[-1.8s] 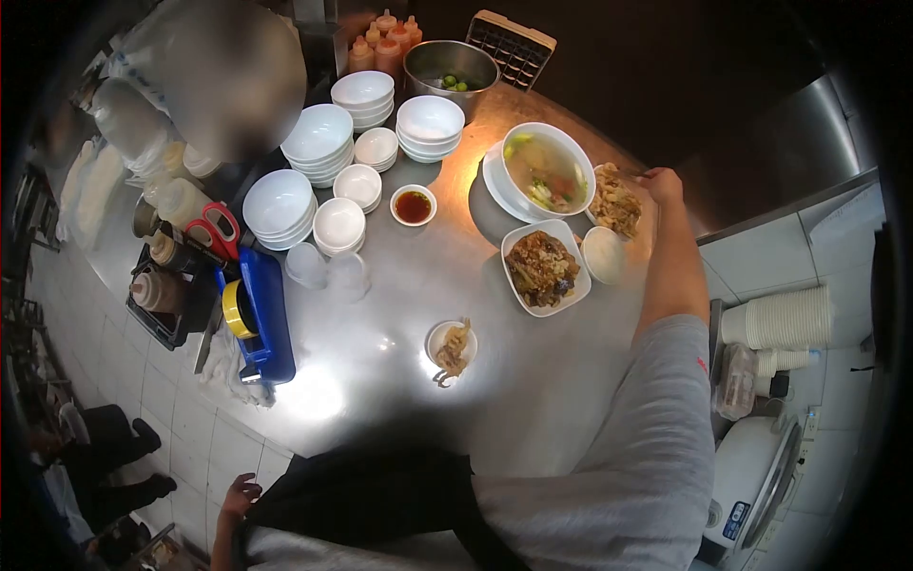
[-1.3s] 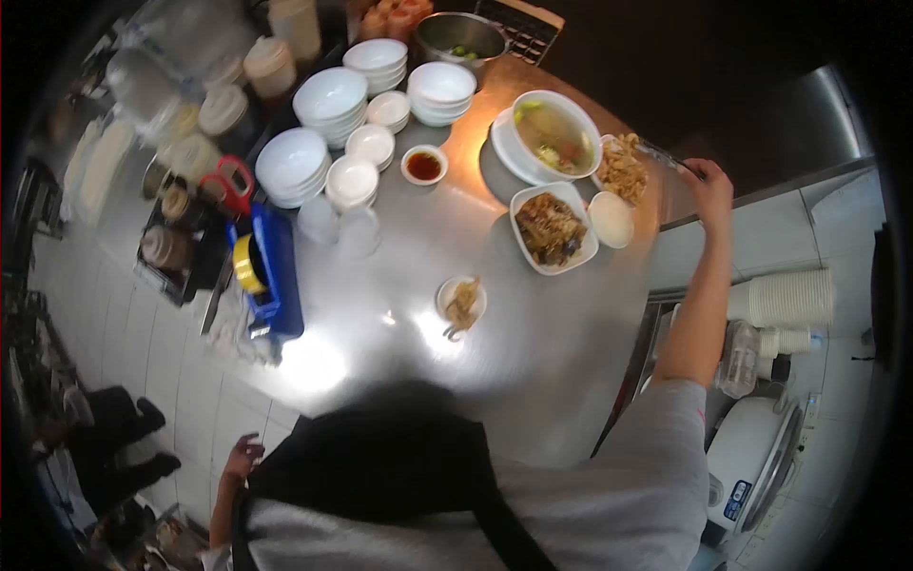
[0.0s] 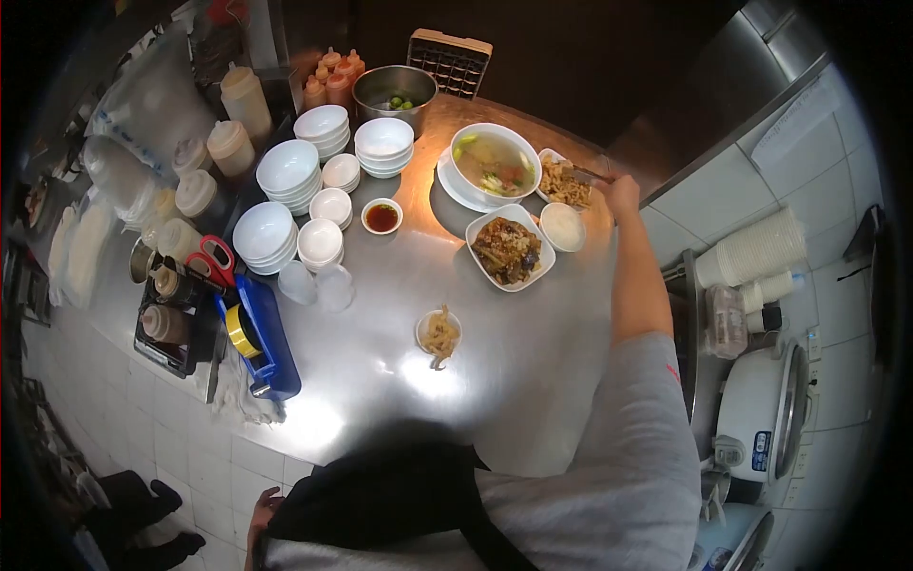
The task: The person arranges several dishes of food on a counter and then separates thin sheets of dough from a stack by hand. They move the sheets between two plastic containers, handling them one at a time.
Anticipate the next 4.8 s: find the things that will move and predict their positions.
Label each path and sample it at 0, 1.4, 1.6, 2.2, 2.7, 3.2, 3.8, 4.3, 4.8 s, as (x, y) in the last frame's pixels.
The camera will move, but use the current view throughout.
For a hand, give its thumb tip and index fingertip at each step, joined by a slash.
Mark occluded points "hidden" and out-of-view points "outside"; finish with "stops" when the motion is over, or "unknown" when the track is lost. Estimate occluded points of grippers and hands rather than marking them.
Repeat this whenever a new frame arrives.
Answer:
metal tongs: (588, 176) (572, 149) (576, 149) (595, 187) (606, 218) (607, 211) (604, 215) (603, 205) (619, 199)
small white dish of fried food: (438, 333) (438, 333) (438, 333) (450, 339) (443, 325) (449, 330) (463, 233) (449, 135) (461, 56)
left hand: (286, 505)/(278, 489) (281, 503)/(275, 488) (282, 505)/(281, 499) (453, 365)/(474, 295) (433, 314)/(453, 267) (451, 356)/(465, 297) (459, 266)/(476, 194) (441, 166)/(470, 100) (409, 155)/(470, 71)
right hand: (593, 183)/(603, 182) (583, 152)/(595, 149) (591, 154)/(604, 156) (592, 190)/(607, 192) (620, 223)/(627, 228) (621, 215)/(627, 224) (614, 219)/(620, 224) (608, 215)/(617, 209) (628, 204)/(636, 198)

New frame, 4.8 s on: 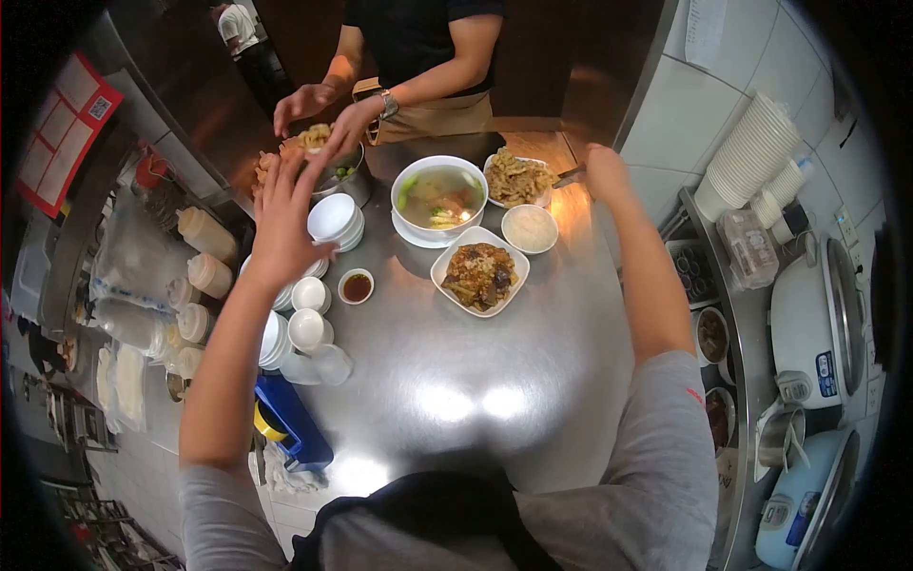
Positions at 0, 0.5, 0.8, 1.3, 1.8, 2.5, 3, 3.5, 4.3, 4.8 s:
metal tongs: (568, 177) (531, 163) (529, 152) (530, 156) (532, 159) (346, 182) (182, 335) (180, 384) hidden hidden
left hand: (320, 244)/(323, 153) (312, 413)/(281, 337) (281, 464)/(236, 393) (271, 466)/(227, 398) (277, 468)/(234, 407) (243, 531)/(238, 533) unknown
right hand: (579, 177)/(585, 167) (543, 166)/(548, 157) (540, 152)/(549, 143) (508, 163)/(520, 157) (536, 148)/(546, 143) (346, 191)/(362, 163) (178, 352)/(179, 323) (162, 385)/(166, 373) (124, 468)/(108, 460) (115, 448)/(114, 445)

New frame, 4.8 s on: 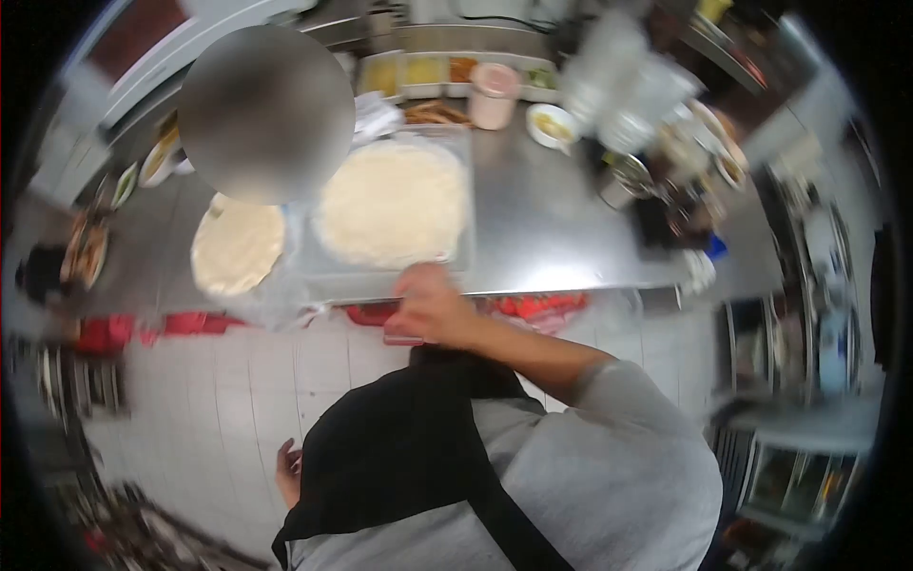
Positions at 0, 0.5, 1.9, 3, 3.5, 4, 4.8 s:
white cleaning cloth: hidden (692, 276) (731, 205) (659, 264) (606, 239) (601, 237) (651, 229)
left hand: (302, 458)/(289, 442) (308, 343)/(311, 318) (673, 287)/(672, 271) (514, 354)/(508, 345) (477, 318)/(470, 312) (440, 304)/(441, 297) (409, 321)/(414, 318)
right hand: (401, 322)/(402, 316) (693, 271)/(699, 253) (721, 191)/(720, 184) (655, 260)/(660, 252) (605, 258)/(609, 252) (603, 258)/(608, 252) (621, 262)/(624, 251)

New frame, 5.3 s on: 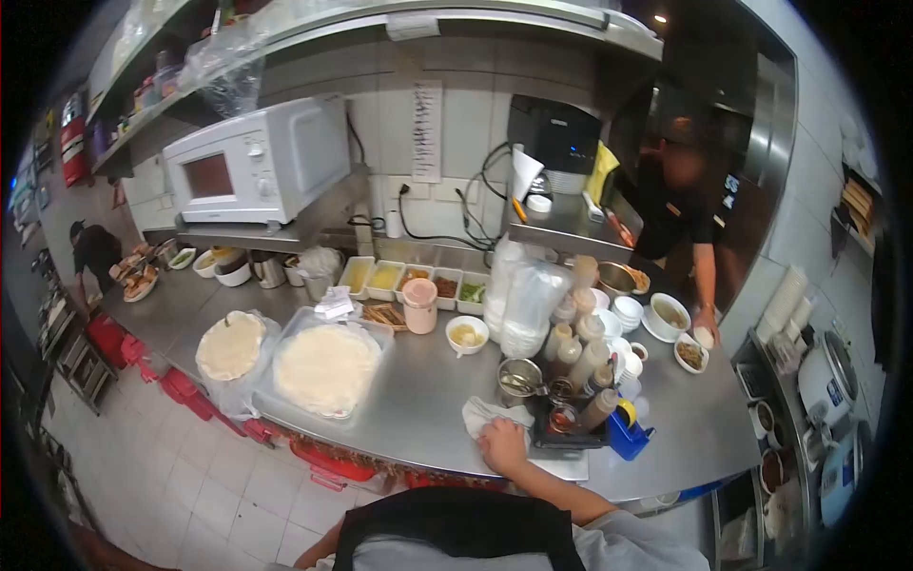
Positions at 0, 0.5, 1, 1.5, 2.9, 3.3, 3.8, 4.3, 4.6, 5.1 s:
white cleaning cloth: (494, 421) (489, 427) (484, 422) (469, 418) stops
clear plastic container of dough sheets: (327, 368) (327, 368) (327, 368) (315, 369) (368, 380) (281, 353) stops
left hand: (357, 506)/(354, 500) (322, 563)/(318, 561) (366, 538)/(361, 533) (287, 413)/(287, 395) (284, 395)/(285, 391) (281, 366)/(273, 358) (266, 366)/(265, 363) (270, 373)/(273, 372) (272, 374)/(274, 373) (269, 363)/(268, 364)
right hand: (483, 441)/(486, 435) (398, 491)/(392, 475) (477, 436)/(473, 426) (413, 415)/(423, 389) (440, 409)/(449, 391) (338, 362)/(332, 349) (291, 368)/(290, 358) (270, 363)/(275, 363) (281, 372)/(284, 365) (281, 370)/(279, 364)

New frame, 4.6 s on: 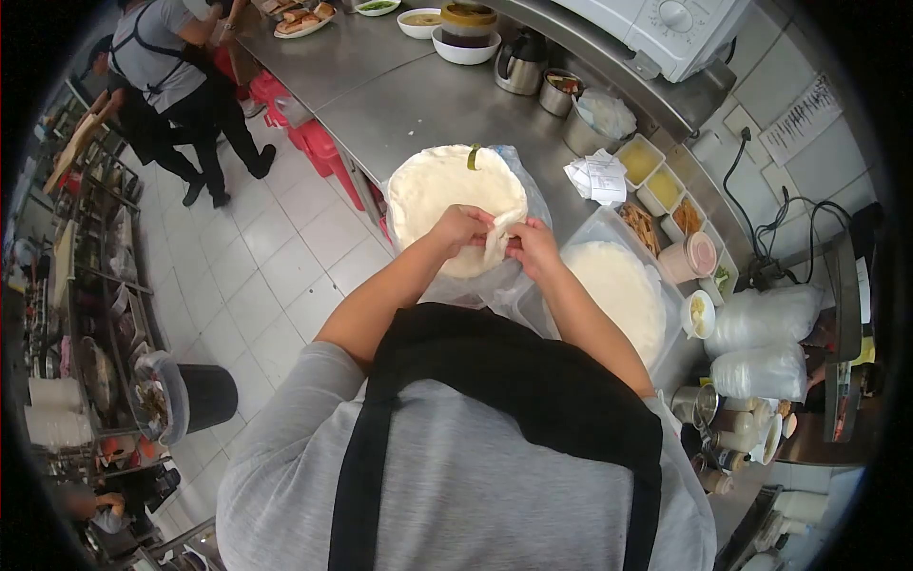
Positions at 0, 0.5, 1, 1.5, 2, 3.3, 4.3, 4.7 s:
thin round dough sheet: (459, 207) (458, 207) (451, 189) (480, 150) (687, 309) (608, 307) stops
left hand: (492, 225)/(494, 222) (501, 212)/(496, 211) (448, 144)/(440, 147) (393, 58)/(387, 57) (420, 169)/(411, 161) (477, 243)/(479, 242) (470, 238)/(475, 230) (470, 227)/(483, 210)
right hand: (507, 229)/(512, 218) (508, 226)/(506, 214) (495, 184)/(491, 181) (591, 155)/(572, 138) (734, 281)/(725, 262) (503, 238)/(507, 237) (484, 247)/(487, 235) (488, 240)/(488, 241)

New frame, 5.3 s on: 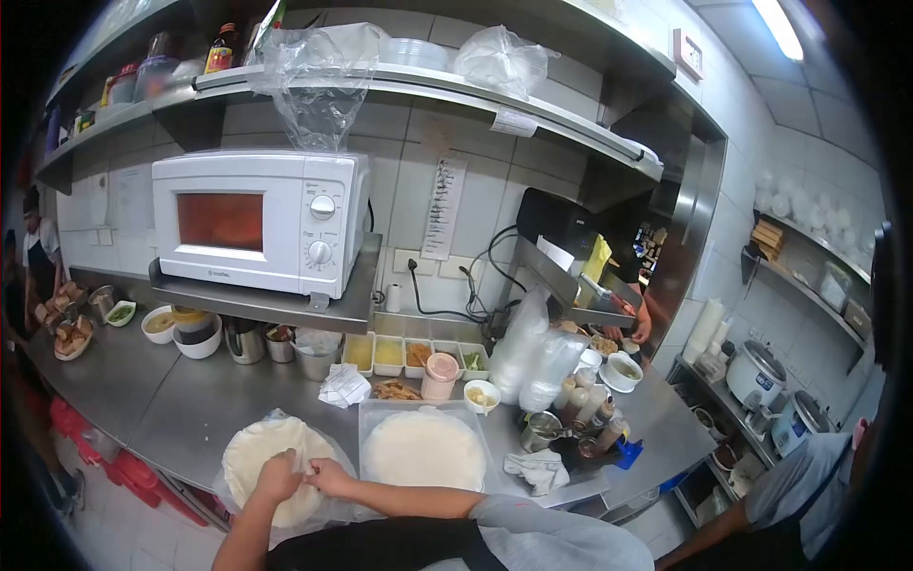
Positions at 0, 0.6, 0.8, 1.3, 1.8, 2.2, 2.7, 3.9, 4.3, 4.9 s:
thin round dough sheet: (280, 465) (274, 469) (273, 470) (270, 471) (270, 470) (273, 469) (257, 453) (360, 464) (367, 464) (368, 465)
left hand: (304, 476)/(292, 454) (299, 461)/(297, 449) (283, 461)/(285, 450) (302, 467)/(299, 459) (299, 460)/(292, 456) (280, 451)/(265, 440) (217, 430)/(207, 429) (388, 456)/(388, 459) (403, 464)/(390, 469) (384, 460)/(380, 458)
right hand: (300, 477)/(316, 479) (310, 469)/(312, 470) (313, 469)/(313, 469) (306, 463)/(305, 464) (307, 464)/(303, 463) (307, 459)/(306, 458) (291, 421)/(299, 428) (402, 438)/(388, 448) (407, 453)/(405, 458) (393, 462)/(392, 459)

